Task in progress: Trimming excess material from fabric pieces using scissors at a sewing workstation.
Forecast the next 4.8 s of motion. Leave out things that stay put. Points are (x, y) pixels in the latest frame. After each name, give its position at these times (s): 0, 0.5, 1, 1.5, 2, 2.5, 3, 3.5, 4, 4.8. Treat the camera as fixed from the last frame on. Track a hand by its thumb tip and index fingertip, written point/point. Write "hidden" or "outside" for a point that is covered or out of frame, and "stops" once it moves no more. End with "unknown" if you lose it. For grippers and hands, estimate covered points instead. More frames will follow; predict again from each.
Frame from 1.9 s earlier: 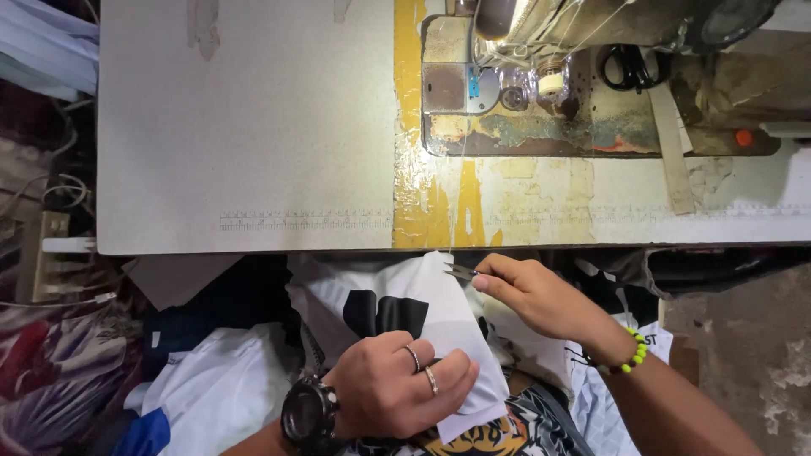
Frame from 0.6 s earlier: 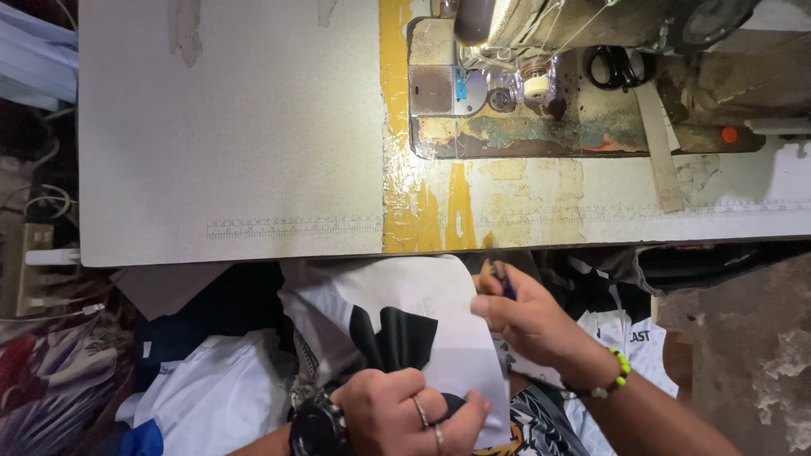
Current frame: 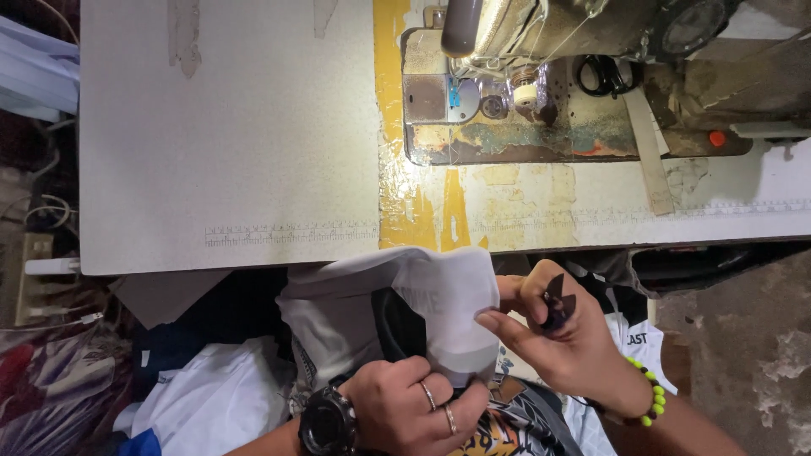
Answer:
white and dark green jersey fabric with white placket: (399, 317) (405, 312) (502, 292) (479, 247) (487, 245) (487, 247) (471, 254) (513, 318) (315, 147) (312, 108)
small blue thread snips: (555, 307) (552, 306) (707, 167) (710, 144) stops
left hand: (491, 413)/(485, 388) (492, 394)/(482, 382) (499, 283)/(512, 269) (485, 209)/(472, 132) (463, 209)/(460, 208) (463, 119)/(451, 131) (437, 135)/(441, 122) (340, 387)/(350, 384) outside (288, 130)/(244, 86)
right hand: (487, 316)/(537, 316) (487, 309)/(534, 313) (682, 155)/(719, 142) (506, 250)/(505, 208) (521, 250)/(514, 221) (522, 240)/(526, 209) (526, 214)/(527, 188) (644, 293)/(651, 287) (492, 283)/(493, 254) (465, 241)/(471, 190)

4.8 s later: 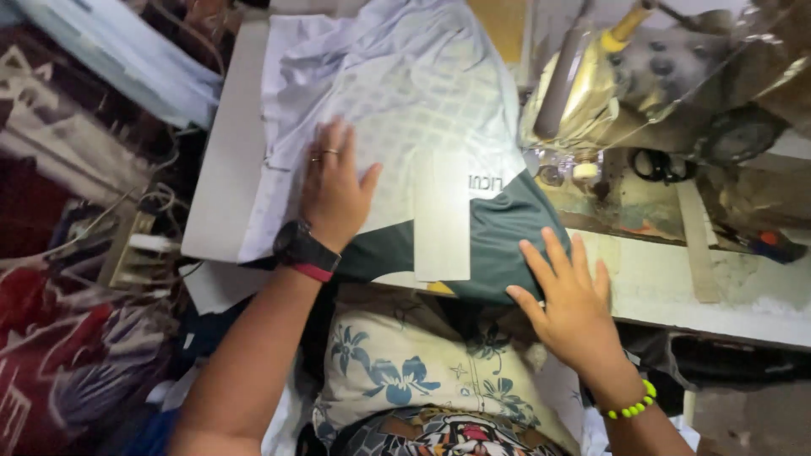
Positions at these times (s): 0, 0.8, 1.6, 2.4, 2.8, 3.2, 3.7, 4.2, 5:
white and dark green jersey fabric with white placket: (399, 152) (397, 160) (401, 163) (395, 163) (386, 164) (383, 161) (387, 159) (384, 153) (374, 156)
small blue thread snips: (760, 246) (757, 244) (722, 287) (439, 331) (418, 324) (427, 325) (649, 218) stops
left hand: (376, 166)/(352, 127) (418, 286)/(418, 286) (409, 287)/(408, 285) (411, 283)/(406, 294) (396, 292)/(388, 292) (384, 295)/(383, 298) (346, 213)/(313, 170) (376, 119)/(358, 78) (449, 253)/(439, 242)
right hand: (513, 289)/(524, 244) (734, 241)/(734, 240) (706, 296)/(729, 287) (448, 330)/(444, 345) (432, 315)/(428, 336) (440, 317)/(461, 337) (597, 247)/(616, 217) (457, 255)/(465, 209) (441, 265)/(438, 213)

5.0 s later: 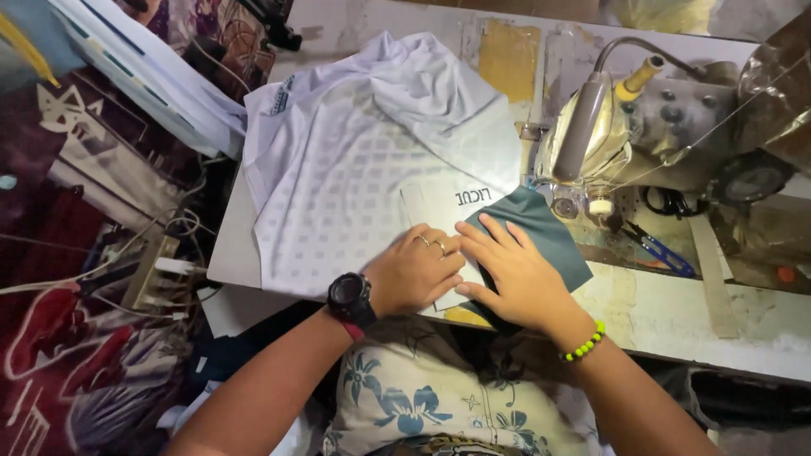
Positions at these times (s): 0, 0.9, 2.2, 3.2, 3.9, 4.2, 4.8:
white and dark green jersey fabric with white placket: (395, 184) (397, 180) (393, 175) (410, 169) (393, 176) stops
large black-handled scissors: (673, 201) (673, 201) (673, 201) (673, 201) (661, 197) (682, 205) (592, 380)
left hand: (464, 278)/(455, 267) (441, 284)/(434, 229) (433, 284)/(430, 234) (446, 273)/(443, 222) (442, 274)/(442, 224) (442, 272)/(441, 223) (438, 268)/(441, 221)
right hand: (456, 290)/(454, 239) (457, 294)/(457, 239) (451, 278)/(431, 259) (469, 295)/(467, 275) (659, 197)/(692, 199) (695, 198)/(693, 210) (587, 449)/(609, 454)

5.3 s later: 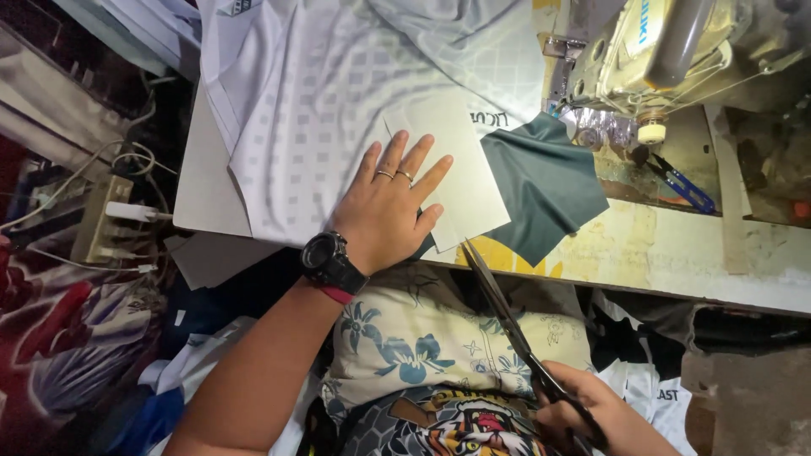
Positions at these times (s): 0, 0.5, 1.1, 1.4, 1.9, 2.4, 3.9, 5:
white and dark green jersey fabric with white placket: (387, 108) (387, 109) (382, 99) (386, 98) (387, 101) (389, 100) (379, 124) (382, 114)
large black-handled scissors: (522, 345) (503, 331) (496, 323) (495, 319) (497, 323) (498, 325) (502, 331) (493, 316)
left hand: (438, 208)/(449, 158) (437, 208)/(448, 158) (437, 209)/(449, 157) (440, 209)/(446, 156) (438, 212)/(458, 181) stops
right hand: (539, 410)/(516, 375) (506, 387)/(504, 386) (499, 384)/(512, 388) (494, 381)/(501, 383) (483, 375)/(501, 389) (490, 379)/(494, 387) (509, 391)/(514, 400) (494, 371)/(495, 384)

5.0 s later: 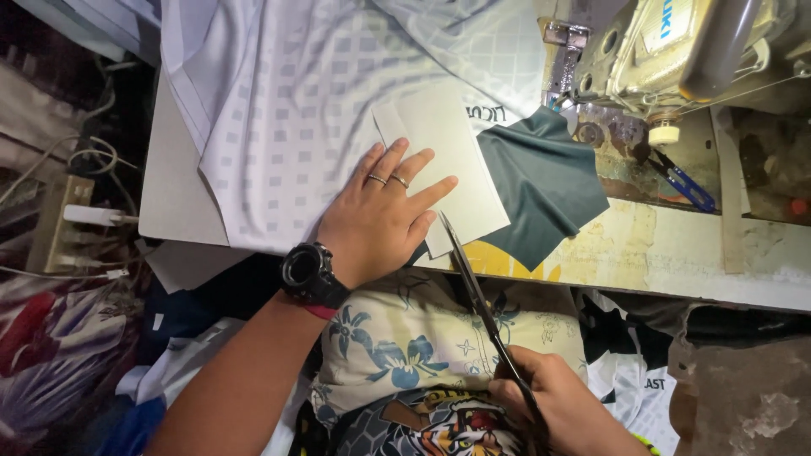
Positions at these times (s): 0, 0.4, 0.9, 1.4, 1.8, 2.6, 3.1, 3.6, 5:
large black-handled scissors: (492, 327) (490, 322) (486, 313) (482, 306) (481, 304) (480, 301) (476, 300) (474, 289) (470, 287)
left hand: (432, 211)/(454, 180) (431, 212)/(452, 177) (432, 213)/(440, 149) (434, 213)/(438, 147) (432, 213)/(436, 148) (434, 215)/(434, 146) (419, 144)/(406, 161) (419, 195)/(431, 146) (417, 196)/(428, 138)
right hand: (492, 380)/(493, 392) (490, 374)/(488, 386) (474, 369)/(462, 370) (471, 358)/(458, 363) (485, 362)/(497, 370) (483, 356)/(499, 366) (480, 355)/(489, 368) (471, 334)/(464, 362) (467, 341)/(457, 344)

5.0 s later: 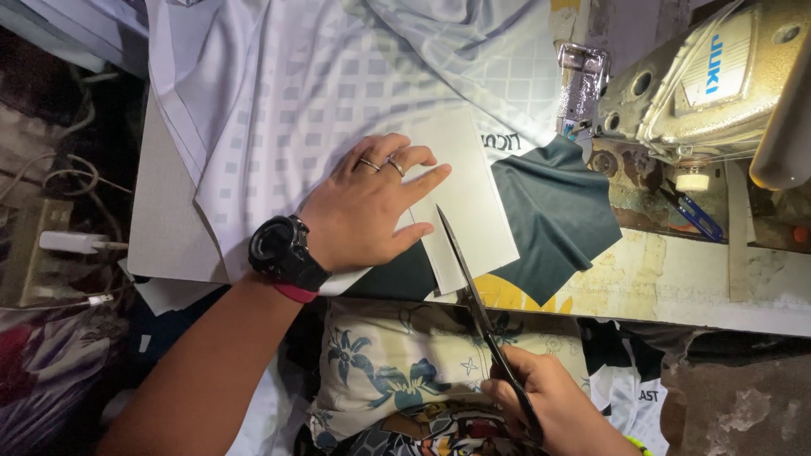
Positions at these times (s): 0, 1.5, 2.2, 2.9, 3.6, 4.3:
white and dark green jersey fabric with white placket: (370, 127) (372, 122) (374, 120) (375, 120) (391, 155) (385, 156)
large black-handled scissors: (482, 319) (473, 301) (472, 297) (470, 297) (507, 351) (483, 335)
left hand: (431, 230)/(443, 170) (431, 231)/(442, 145) (433, 231)/(442, 144) (432, 232)/(443, 144) (449, 252)/(444, 195) (426, 242)/(440, 188)
right hand: (481, 378)/(469, 379) (475, 367)/(491, 376) (473, 357)/(488, 365) (470, 357)/(487, 365) (517, 424)/(542, 446) (477, 386)/(504, 416)

